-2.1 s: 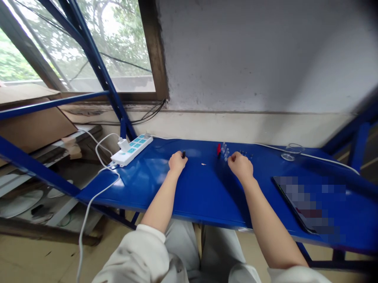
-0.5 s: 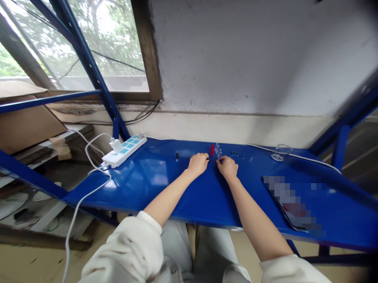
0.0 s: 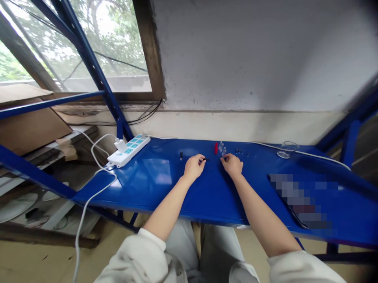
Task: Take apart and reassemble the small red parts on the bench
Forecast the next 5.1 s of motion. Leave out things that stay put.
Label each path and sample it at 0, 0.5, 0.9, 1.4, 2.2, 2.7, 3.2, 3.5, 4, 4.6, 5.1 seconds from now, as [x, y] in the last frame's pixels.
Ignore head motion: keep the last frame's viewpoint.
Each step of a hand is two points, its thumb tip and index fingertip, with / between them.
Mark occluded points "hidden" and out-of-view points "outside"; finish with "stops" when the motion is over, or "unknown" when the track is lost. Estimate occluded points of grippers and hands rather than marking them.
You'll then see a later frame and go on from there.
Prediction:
small black part: [203, 160] [202, 159] [203, 159] [206, 159] [188, 154] [185, 156] stops
small red part: [216, 150] [216, 150] [216, 150] [216, 150] [216, 150] [216, 150] [216, 150] [216, 150] [216, 150] [216, 150] [204, 155]
clear plastic sleeve: [222, 158] [214, 159] [214, 159] [211, 159] hidden hidden hidden hidden hidden hidden hidden
left hand: [204, 161]/[205, 159] [205, 158]/[206, 155] [206, 157]/[207, 154] [208, 160]/[209, 158] [188, 152]/[188, 152] [185, 153]/[185, 152] [185, 154]/[186, 153] [185, 154]/[187, 148] [215, 155]/[220, 143] [214, 152]/[215, 151] [203, 156]/[203, 155]
right hand: [223, 158]/[224, 158] [216, 162]/[216, 163] [216, 162]/[216, 164] [215, 160]/[213, 160] [213, 161]/[212, 160] [213, 161]/[212, 160] [214, 161]/[212, 161] [214, 161]/[212, 160] [222, 160]/[222, 157] [217, 160]/[219, 155] [217, 160]/[218, 155]

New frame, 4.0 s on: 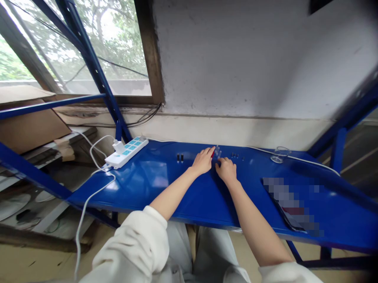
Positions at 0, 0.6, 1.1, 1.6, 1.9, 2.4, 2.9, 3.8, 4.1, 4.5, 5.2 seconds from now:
small red part: [212, 153] [212, 153] [201, 158] [202, 160] [197, 158] [198, 157] [206, 159] [208, 159] [190, 153] [187, 157] [186, 158]
clear plastic sleeve: hidden hidden [216, 154] [206, 157] [205, 158] [205, 158] hidden hidden hidden hidden hidden
left hand: [211, 158]/[216, 147] [210, 155]/[212, 155] [200, 159]/[199, 158] [200, 159]/[199, 159] [195, 157]/[194, 155] [194, 156]/[194, 157] [203, 159]/[202, 160] [207, 154]/[207, 155] [189, 151]/[192, 152] [186, 155]/[189, 157] [185, 156]/[188, 157]
right hand: [218, 164]/[218, 161] [213, 163]/[215, 159] [213, 163]/[214, 158] [210, 159]/[209, 159] [210, 159]/[209, 159] [211, 159]/[209, 159] [211, 158]/[209, 156] [209, 166]/[207, 153] [211, 164]/[209, 154] [212, 164]/[208, 155] [211, 164]/[207, 158]

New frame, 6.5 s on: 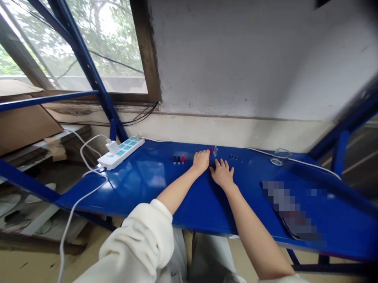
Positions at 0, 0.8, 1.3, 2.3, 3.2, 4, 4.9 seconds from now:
small red part: [211, 152] [203, 164] [199, 161] [203, 161] [199, 163] [188, 159] [188, 159]
clear plastic sleeve: [215, 153] [215, 153] [208, 157] hidden hidden hidden hidden
left hand: [207, 156]/[209, 156] [201, 164]/[200, 164] [198, 161]/[197, 162] [200, 162]/[200, 160] [193, 161]/[196, 153] [184, 156]/[186, 157] [203, 167]/[205, 171]
right hand: [211, 167]/[217, 160] [210, 161]/[213, 156] [213, 158]/[212, 157] [209, 157]/[209, 158] [199, 166]/[199, 166] [189, 164]/[189, 164] [209, 152]/[212, 152]

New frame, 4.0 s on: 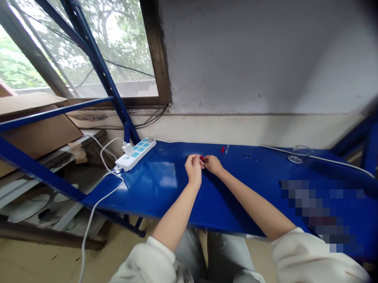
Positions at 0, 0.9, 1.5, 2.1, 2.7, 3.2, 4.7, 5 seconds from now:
small red part: [223, 150] [223, 149] [219, 162] [216, 165] [215, 160] [216, 163] [208, 159] [208, 159]
clear plastic sleeve: [227, 149] [227, 147] [224, 153] [220, 160] [222, 160] hidden hidden hidden
left hand: [198, 156]/[200, 157] [218, 166]/[220, 170] [216, 168]/[218, 155] [212, 165]/[214, 162] [211, 161]/[212, 158] [216, 165]/[217, 162] [219, 168]/[217, 173] [218, 169]/[218, 174]
right hand: [202, 164]/[202, 163] [221, 151]/[224, 151] [218, 165]/[218, 164] [217, 165]/[218, 167] [222, 162]/[218, 159] [221, 163]/[215, 158] [223, 167]/[221, 165] [224, 166]/[221, 167]

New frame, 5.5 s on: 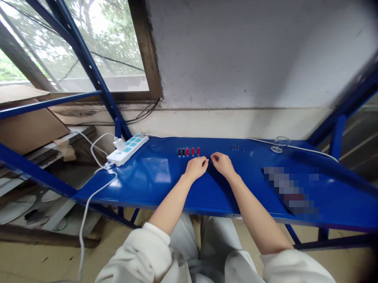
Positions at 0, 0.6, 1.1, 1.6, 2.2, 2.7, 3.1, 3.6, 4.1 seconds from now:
small red part: [198, 151] [198, 151] [198, 150] [202, 151] [208, 151] [209, 152] [204, 150] [202, 151] [204, 154]
left hand: [208, 160]/[207, 165] [208, 160]/[207, 165] [200, 155]/[198, 148] [202, 154]/[198, 142] [204, 151]/[206, 150] [207, 152]/[206, 151] [200, 147]/[201, 152] [198, 147]/[199, 151] [203, 149]/[203, 152]
right hand: [213, 157]/[210, 159] [213, 157]/[210, 159] [213, 156]/[210, 158] [212, 156]/[209, 158] [215, 149]/[213, 154] [215, 149]/[215, 158] [211, 151]/[210, 155] [207, 154]/[206, 154] [207, 153]/[206, 154]

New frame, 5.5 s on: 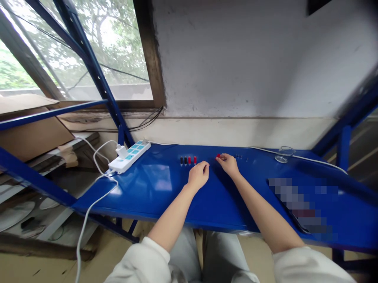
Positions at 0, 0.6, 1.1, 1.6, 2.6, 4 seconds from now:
small red part: [196, 160] [196, 160] [196, 160] [200, 160] [209, 160] [207, 163]
left hand: [208, 166]/[211, 167] [210, 169]/[212, 170] [209, 169]/[212, 169] [199, 166]/[193, 152] [206, 160]/[207, 158] [206, 159]/[208, 161]
right hand: [217, 158]/[219, 160] [217, 154]/[218, 154] [219, 156]/[218, 155] [222, 161]/[223, 158] [216, 158]/[215, 168] [206, 167]/[207, 168]

